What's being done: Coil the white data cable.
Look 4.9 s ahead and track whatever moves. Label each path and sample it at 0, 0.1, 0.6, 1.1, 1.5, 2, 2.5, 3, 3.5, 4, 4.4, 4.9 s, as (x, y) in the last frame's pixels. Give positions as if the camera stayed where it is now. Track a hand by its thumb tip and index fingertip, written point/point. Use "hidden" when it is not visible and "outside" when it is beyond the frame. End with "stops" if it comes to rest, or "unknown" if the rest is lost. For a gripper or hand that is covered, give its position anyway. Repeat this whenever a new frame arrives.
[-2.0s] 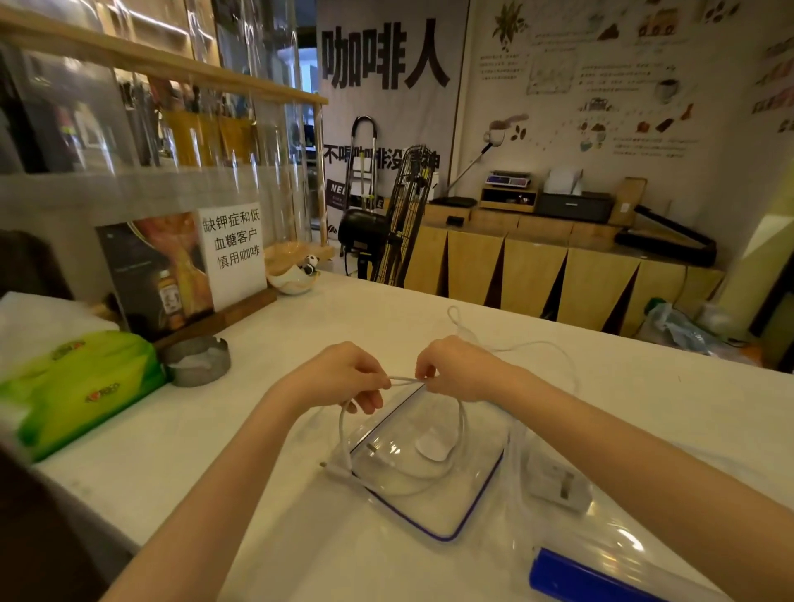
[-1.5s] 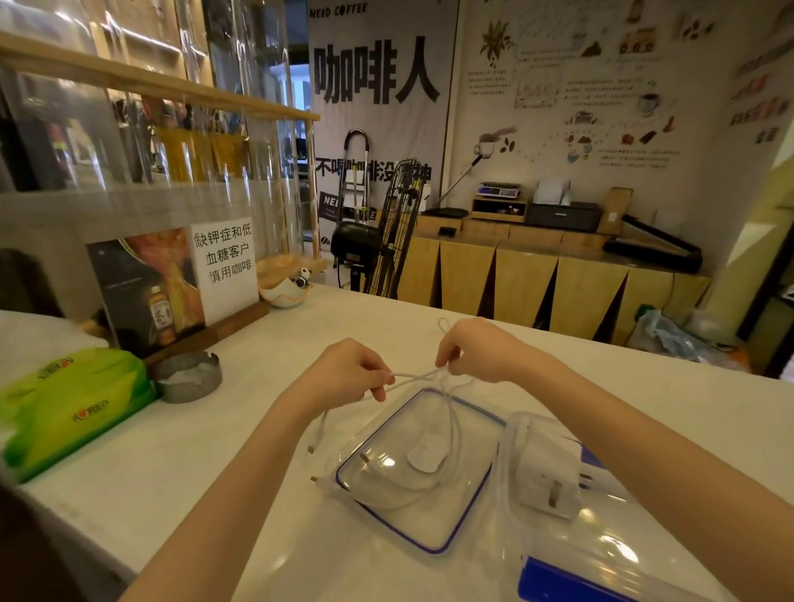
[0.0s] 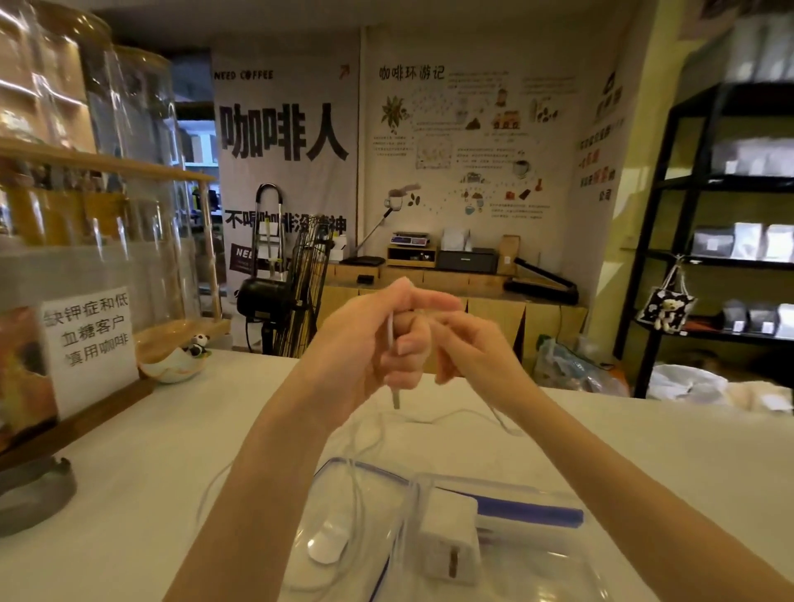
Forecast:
white data cable: (403, 338) (391, 353) (366, 378) (396, 324) (340, 354) (357, 360) (348, 339) (325, 340) (333, 360) (344, 333) (329, 328) (366, 353)
left hand: (416, 282)/(465, 312) (403, 287)/(446, 304) (386, 343)/(414, 334) (398, 318)/(449, 370) (332, 266)/(387, 269) (372, 325)/(389, 357) (359, 295)/(393, 347) (291, 272)/(341, 279) (333, 304)/(361, 321) (355, 285)/(362, 347) (305, 267)/(349, 266) (387, 318)/(392, 365)
right hand: (426, 325)/(411, 331) (401, 364)/(390, 379) (383, 435)/(366, 430) (425, 300)/(408, 290) (338, 397)/(313, 403) (374, 366)/(361, 359) (377, 305)/(361, 298) (336, 404)/(316, 397) (336, 394)/(328, 395) (372, 291)/(356, 300) (349, 378)/(321, 374) (374, 380)/(363, 393)

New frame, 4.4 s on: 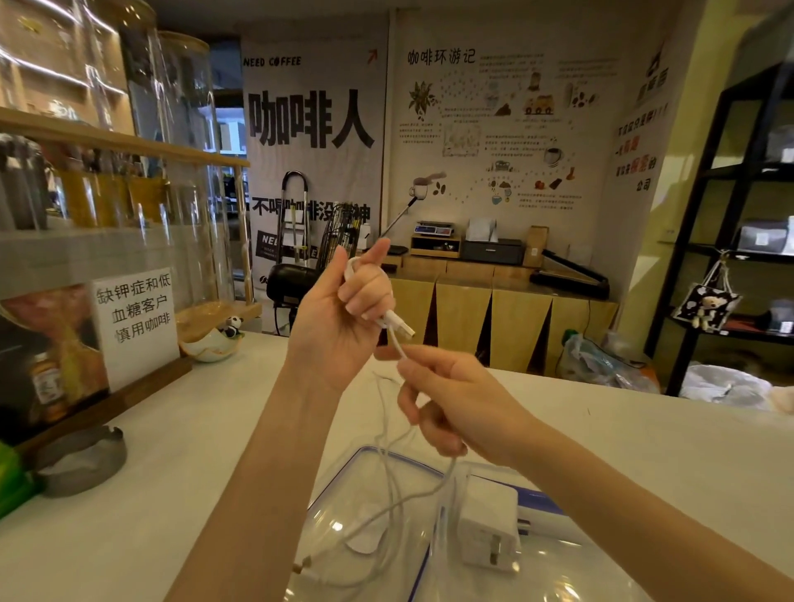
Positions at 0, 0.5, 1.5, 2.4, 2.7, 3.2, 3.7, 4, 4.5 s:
white data cable: (378, 310) (414, 337) (391, 340) (422, 345) (456, 377) (498, 392) (559, 338) (534, 346) (512, 371)
left hand: (353, 249)/(400, 248) (435, 303)/(437, 351) (404, 295)/(422, 336) (450, 320)/(452, 364) (488, 311)/(481, 423) (528, 315)/(495, 387) (548, 345)/(536, 364) (520, 333)/(516, 359) (495, 348)/(482, 368)
right hand: (396, 361)/(368, 356) (423, 364)/(412, 377) (406, 357)/(378, 356) (417, 392)/(408, 416) (490, 348)/(480, 350) (502, 359)/(494, 381) (587, 305)/(577, 353) (563, 312)/(543, 354) (525, 349)/(507, 355)

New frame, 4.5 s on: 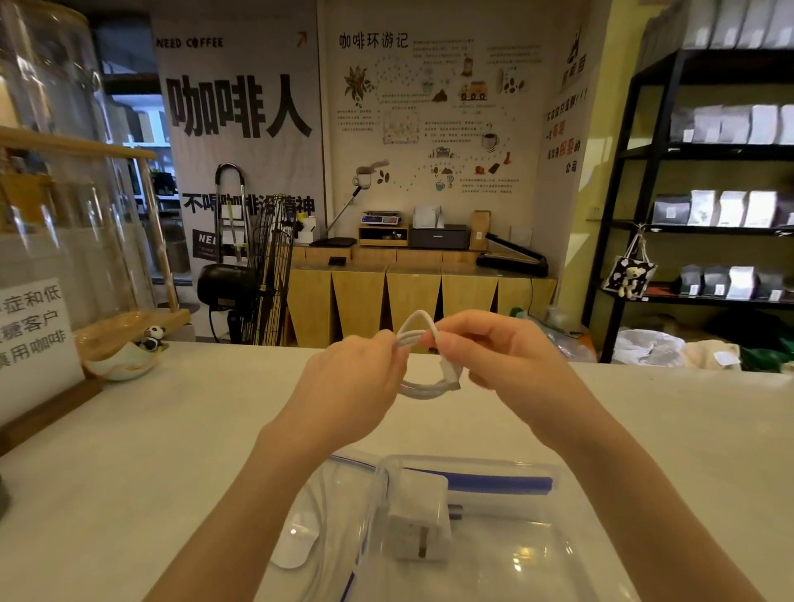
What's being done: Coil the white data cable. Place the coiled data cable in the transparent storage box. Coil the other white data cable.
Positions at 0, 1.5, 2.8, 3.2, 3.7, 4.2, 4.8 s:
white data cable: (424, 360) (450, 335) (527, 506) (544, 536) (545, 549) (530, 546) (530, 546)
white data cable: (321, 509) (321, 509) (321, 509) (321, 509) (321, 509) (324, 501) (315, 477)
left hand: (410, 338)/(400, 359) (424, 320)/(426, 359) (510, 483)/(498, 486) (511, 506)/(500, 508) (512, 515)/(506, 506) (347, 423)/(352, 419) (318, 492)/(332, 491)
right hand: (432, 337)/(412, 345) (500, 289)/(447, 319) (550, 498)/(550, 504) (550, 515)/(566, 504) (550, 493)/(550, 493) (373, 430)/(360, 418) (299, 436)/(300, 444)

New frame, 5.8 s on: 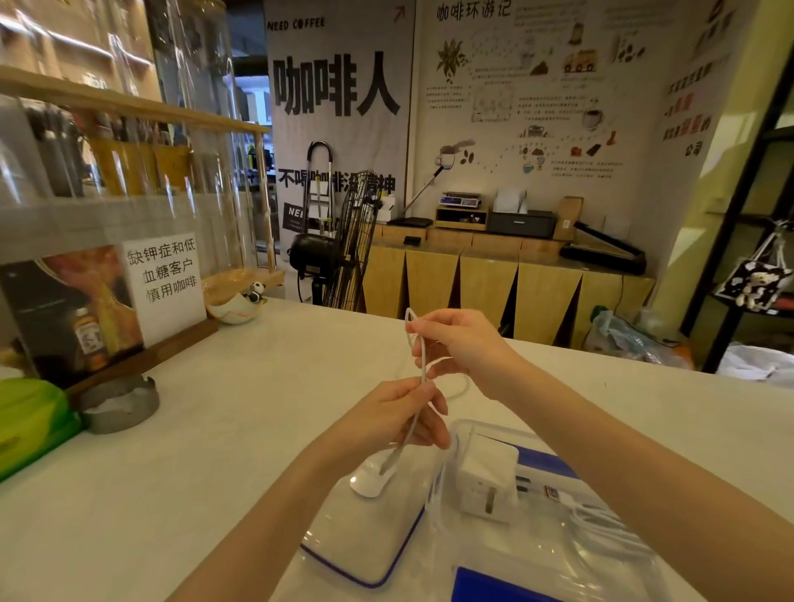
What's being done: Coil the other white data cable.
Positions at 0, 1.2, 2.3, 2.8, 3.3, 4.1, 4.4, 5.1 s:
white data cable: (422, 366) (442, 297) (430, 278) (376, 312) (405, 320) (450, 299) (429, 307) (395, 294)
left hand: (438, 382)/(451, 413) (463, 234)/(497, 262) (440, 243)/(455, 282) (378, 229)/(404, 238) (431, 282)/(436, 340) (466, 308)/(467, 337) (456, 278)/(448, 316) (380, 222)/(404, 237)
right hand: (410, 320)/(402, 329) (445, 270)/(416, 276) (460, 258)/(448, 250) (363, 361)/(339, 380) (414, 304)/(405, 313) (444, 288)/(441, 282) (435, 264)/(416, 277) (399, 353)/(372, 341)

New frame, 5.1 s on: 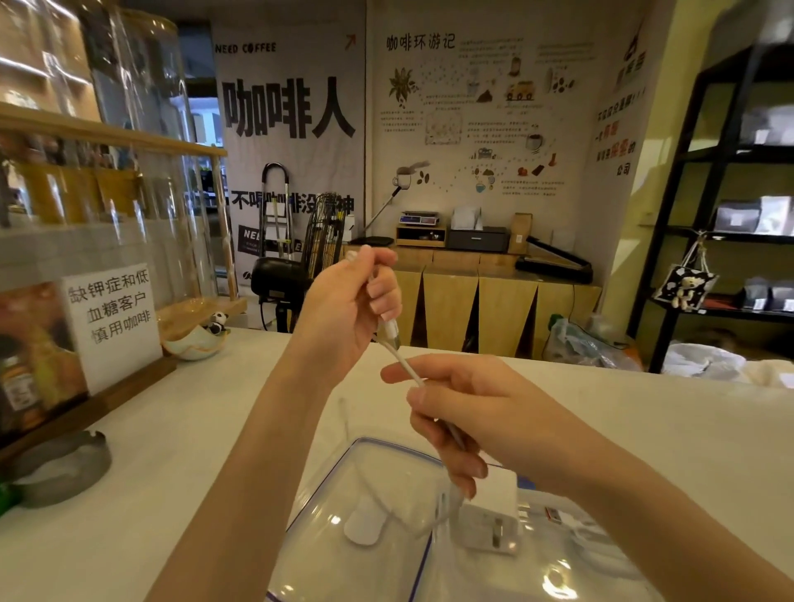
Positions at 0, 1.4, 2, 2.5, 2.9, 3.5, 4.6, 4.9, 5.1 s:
white data cable: (385, 323) (401, 325) (438, 330) (411, 332) (463, 368) (502, 392) (513, 368) (516, 382) (524, 406)
left hand: (367, 249)/(394, 265) (419, 271)/(441, 302) (452, 279)/(460, 343) (390, 259)/(414, 286) (493, 334)/(490, 398) (528, 311)/(515, 423) (496, 332)/(489, 367) (501, 345)/(480, 360) (513, 381)/(485, 383)
right hand: (402, 388)/(370, 377) (431, 419)/(399, 417) (479, 292)/(456, 298) (415, 409)/(387, 415) (472, 387)/(480, 375) (512, 363)/(507, 355) (543, 338)/(532, 340) (541, 366)/(528, 376) (556, 338)/(543, 357)

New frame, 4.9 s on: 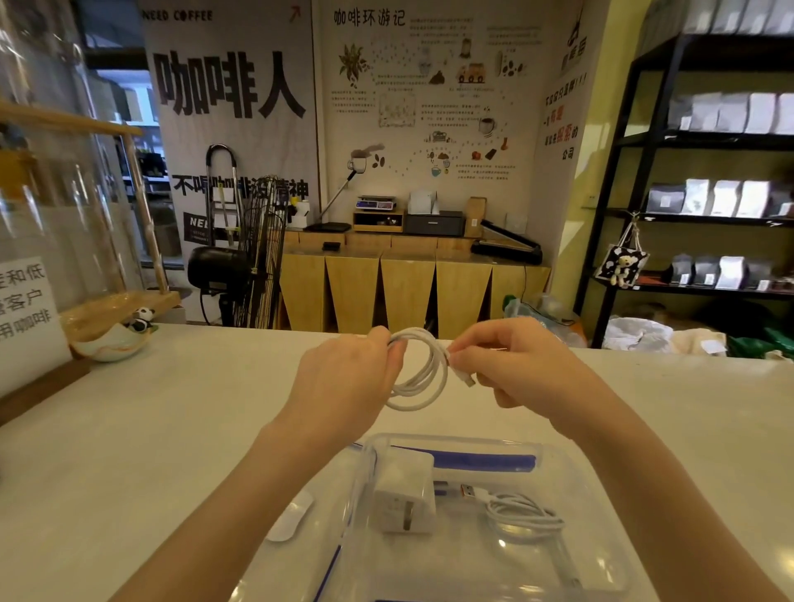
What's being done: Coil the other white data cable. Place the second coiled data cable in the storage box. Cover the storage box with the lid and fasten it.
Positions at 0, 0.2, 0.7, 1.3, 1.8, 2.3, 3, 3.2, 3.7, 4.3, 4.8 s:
white data cable: (416, 367) (425, 391) (408, 361) (428, 359) (436, 358) (469, 467) (459, 541) (457, 547) (461, 555) stops
clear lid with blue rim: (293, 521) (293, 521) (293, 521) (293, 521) (293, 521) (293, 521) (293, 521) (293, 521) (293, 521) (281, 528) (274, 492)
left hand: (407, 331)/(392, 347) (424, 366)/(401, 369) (407, 334)/(412, 367) (427, 327)/(435, 363) (427, 314)/(430, 367) (468, 431)/(451, 473) (454, 520)/(434, 519) (450, 523)/(427, 537) (453, 532)/(444, 553) (239, 496)/(250, 459) (214, 446)/(224, 439)
right hand: (444, 350)/(432, 361) (457, 321)/(445, 341) (424, 349)/(413, 350) (432, 338)/(443, 339) (436, 318)/(434, 358) (483, 431)/(515, 499) (470, 537)/(481, 552) (469, 539)/(476, 543) (462, 489)/(467, 496) (345, 435)/(351, 430) (351, 401)/(349, 401)

